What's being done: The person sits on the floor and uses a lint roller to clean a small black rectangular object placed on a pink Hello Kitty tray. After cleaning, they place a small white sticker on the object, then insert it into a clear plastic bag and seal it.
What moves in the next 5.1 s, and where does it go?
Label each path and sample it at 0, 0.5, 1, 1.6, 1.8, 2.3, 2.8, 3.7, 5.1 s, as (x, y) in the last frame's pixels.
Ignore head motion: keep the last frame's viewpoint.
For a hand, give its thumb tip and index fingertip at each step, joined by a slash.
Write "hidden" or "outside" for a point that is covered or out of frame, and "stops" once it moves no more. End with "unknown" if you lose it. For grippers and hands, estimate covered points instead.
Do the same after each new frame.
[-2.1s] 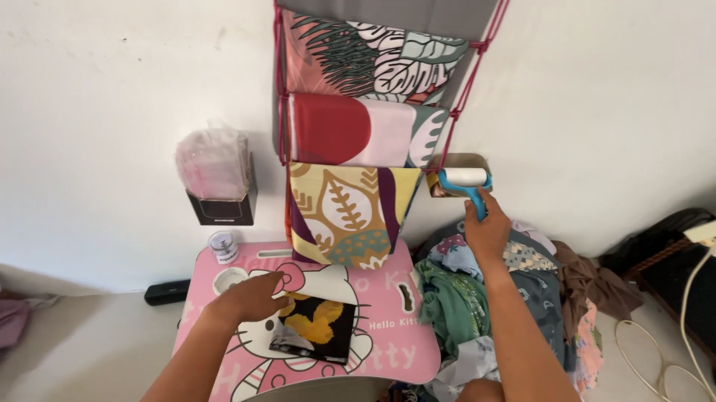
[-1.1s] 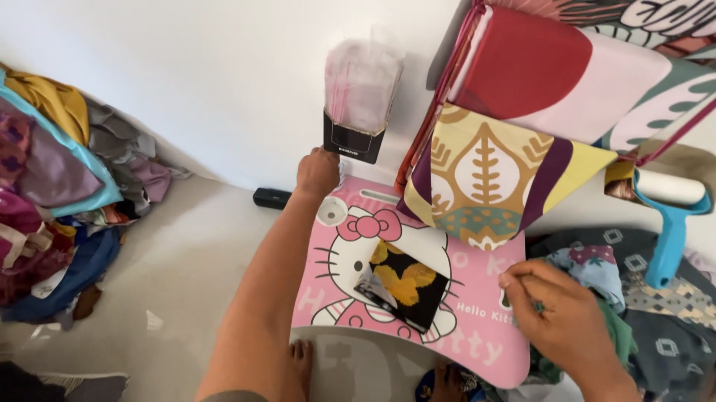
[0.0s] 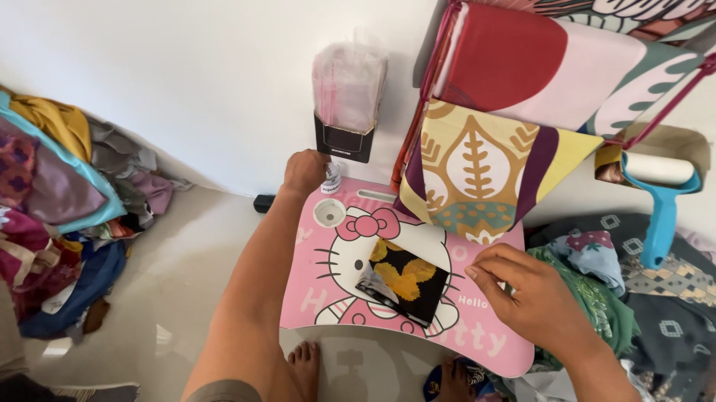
small white hijabku label: hidden (312, 159) (363, 218) (426, 267) (433, 280) (418, 278) (411, 267) (402, 273) (399, 270)
left hand: (320, 167)/(325, 168) (307, 160)/(309, 159) (354, 197)/(349, 193) (401, 247)/(390, 236) (373, 262)/(357, 252) (373, 276)/(360, 262) (370, 280)/(358, 263) (378, 275)/(355, 270) (376, 319)/(381, 295)
right hand: (475, 274)/(475, 272) (476, 290)/(477, 289) (441, 266)/(444, 241) (439, 252)/(437, 246) (444, 266)/(440, 261) (431, 273)/(426, 263) (425, 265)/(420, 257) (424, 264)/(418, 254) (414, 274)/(409, 263)

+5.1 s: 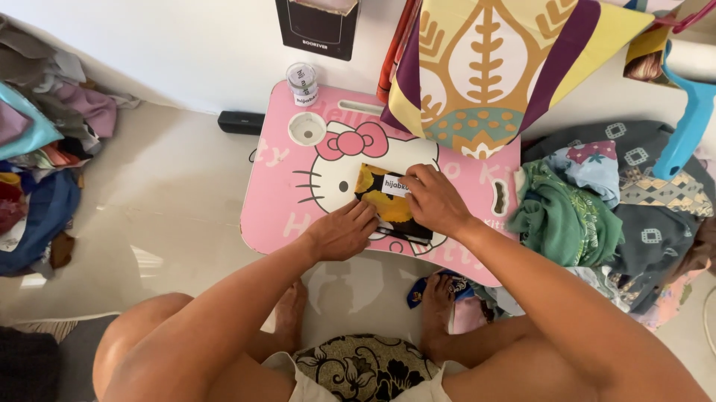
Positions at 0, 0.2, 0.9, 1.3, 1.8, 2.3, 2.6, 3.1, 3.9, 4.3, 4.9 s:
folded black and yellow cloth: (392, 204) (394, 204) (391, 221) (395, 217) (395, 217) (397, 214) stops
small white hijabku label: (395, 185) (393, 203) (393, 203) (398, 213) (398, 217) (400, 204) (398, 199) hidden hidden hidden hidden
left hand: (368, 242)/(373, 217) (363, 249)/(372, 225) (366, 241)/(367, 234) (365, 236)/(369, 224) (365, 228)/(362, 215) (366, 216)/(362, 205) (367, 224)/(365, 201) (369, 204)/(362, 194) (370, 203)/(366, 192) stops
right hand: (407, 194)/(402, 182) (398, 243)/(399, 217) (411, 247)/(405, 239) (424, 244)/(419, 242) (420, 241)/(416, 231) (421, 220)/(421, 214) (422, 216)/(422, 211) (422, 210)/(423, 204) (422, 214)/(423, 207) (423, 216)/(426, 204) (430, 217)/(424, 200)

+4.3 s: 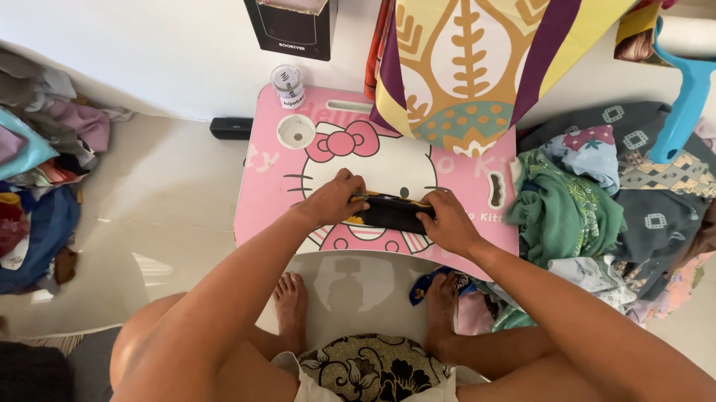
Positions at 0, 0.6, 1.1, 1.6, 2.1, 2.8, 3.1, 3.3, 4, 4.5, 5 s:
folded black and yellow cloth: (392, 212) (394, 215) (417, 224) (443, 207) (452, 195) (452, 188) (455, 177) (466, 178) (496, 148) (497, 132) (512, 171)
clear plastic bag: hidden hidden hidden hidden outside outside outside outside (453, 138) (424, 131) (358, 137)
left hand: (366, 207)/(360, 195) (370, 206)/(364, 192) (394, 175)/(394, 161) (418, 114)/(409, 122) outside outside outside (514, 148)/(485, 115) (396, 97)/(361, 97) (417, 146)/(406, 145) (363, 132)/(367, 140)
right hand: (419, 217)/(422, 205) (426, 219)/(419, 201) (462, 247)/(405, 199) (456, 207)/(433, 170) (458, 195)/(430, 161) (457, 189)/(432, 139) (461, 172)/(435, 144) (499, 132)/(456, 131) (519, 121)/(492, 119) (519, 110)/(499, 94) (508, 188)/(500, 142)

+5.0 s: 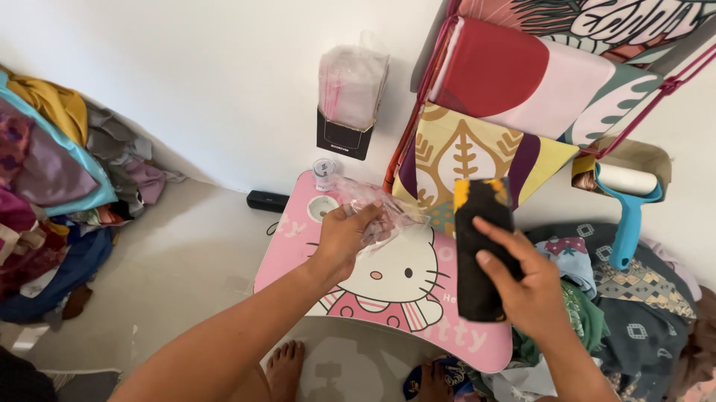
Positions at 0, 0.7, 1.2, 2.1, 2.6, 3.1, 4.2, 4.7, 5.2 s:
folded black and yellow cloth: (483, 248) (436, 279) (420, 270) (418, 266) (437, 247) (399, 250) (409, 240) (404, 246) (400, 241)
clear plastic bag: (371, 210) (383, 216) (394, 209) (391, 214) (426, 221) (383, 212) (421, 245) (415, 245) (413, 244)
left hand: (376, 207)/(378, 213) (380, 207)/(384, 214) (392, 215)/(400, 215) (401, 225)/(403, 222) (436, 249)/(440, 245) (381, 213)/(389, 220) (412, 244)/(421, 235) (392, 225)/(407, 226) (387, 217)/(402, 223)
right hand: (481, 261)/(475, 226) (430, 294)/(420, 262) (417, 283)/(408, 250) (430, 298)/(434, 254) (448, 285)/(461, 251) (425, 288)/(430, 267) (438, 284)/(450, 254) (432, 286)/(439, 256) (430, 293)/(436, 257)

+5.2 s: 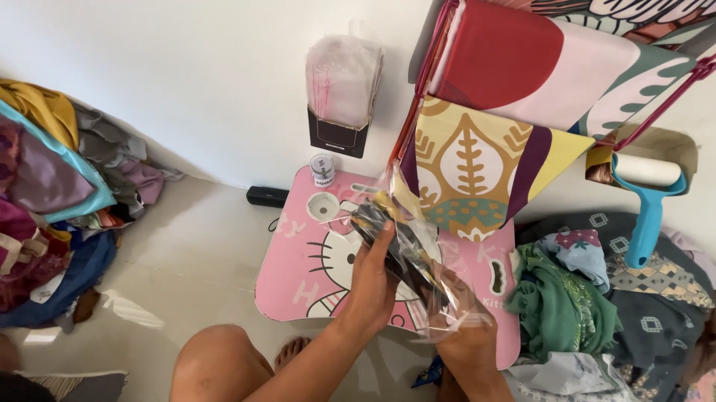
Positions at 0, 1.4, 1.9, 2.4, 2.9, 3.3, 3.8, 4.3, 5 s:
folded black and yellow cloth: (401, 251) (394, 247) (393, 249) (398, 247) (402, 249) (408, 249) (417, 254) (413, 263) (418, 259)
small white hijabku label: hidden (399, 241) (402, 237) (408, 236) (411, 238) (416, 237) (423, 241) (413, 251) (429, 249)
clear plastic bag: (414, 255) (403, 254) (406, 251) (410, 254) (410, 252) (420, 257) (428, 264) (420, 274) (424, 268)
left hand: (386, 228)/(402, 231) (354, 215)/(393, 215) (356, 216)/(386, 209) (361, 215)/(395, 212) (373, 218)/(400, 219) (374, 215)/(402, 218) (386, 224)/(414, 223) (386, 217)/(405, 240) (374, 217)/(401, 222)
right hand: (433, 305)/(438, 268) (399, 317)/(395, 279) (406, 321)/(413, 263) (415, 321)/(422, 260) (417, 313)/(414, 286) (406, 321)/(412, 258) (409, 315)/(417, 254) (417, 332)/(398, 278) (401, 316)/(399, 267)

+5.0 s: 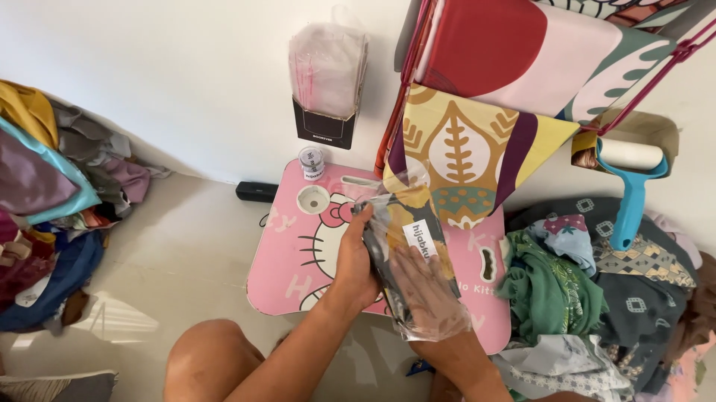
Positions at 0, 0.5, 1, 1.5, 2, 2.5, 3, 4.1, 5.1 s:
folded black and yellow cloth: (411, 249) (421, 255) (428, 261) (425, 260) (420, 263) (415, 253) (415, 264) (419, 265) (411, 250)
small white hijabku label: (421, 239) (434, 239) (435, 245) (433, 244) (427, 241) (419, 237) (414, 247) (415, 252) (412, 237)
clear plastic bag: (416, 258) (424, 262) (432, 271) (429, 273) (427, 272) (424, 267) (424, 277) (427, 286) (418, 266)
left hand: (366, 209)/(392, 213) (379, 208)/(400, 227) (383, 220)/(416, 218) (397, 219)/(415, 238) (416, 224)/(413, 226) (364, 206)/(408, 223) (371, 228)/(411, 235) (386, 229)/(397, 238) (367, 218)/(400, 221)
right hand: (394, 306)/(391, 258) (409, 322)/(407, 267) (407, 338)/(398, 255) (403, 334)/(403, 279) (401, 325)/(397, 269) (398, 319)/(391, 262) (403, 309)/(386, 259) (413, 302)/(388, 266) (399, 310)/(405, 257)

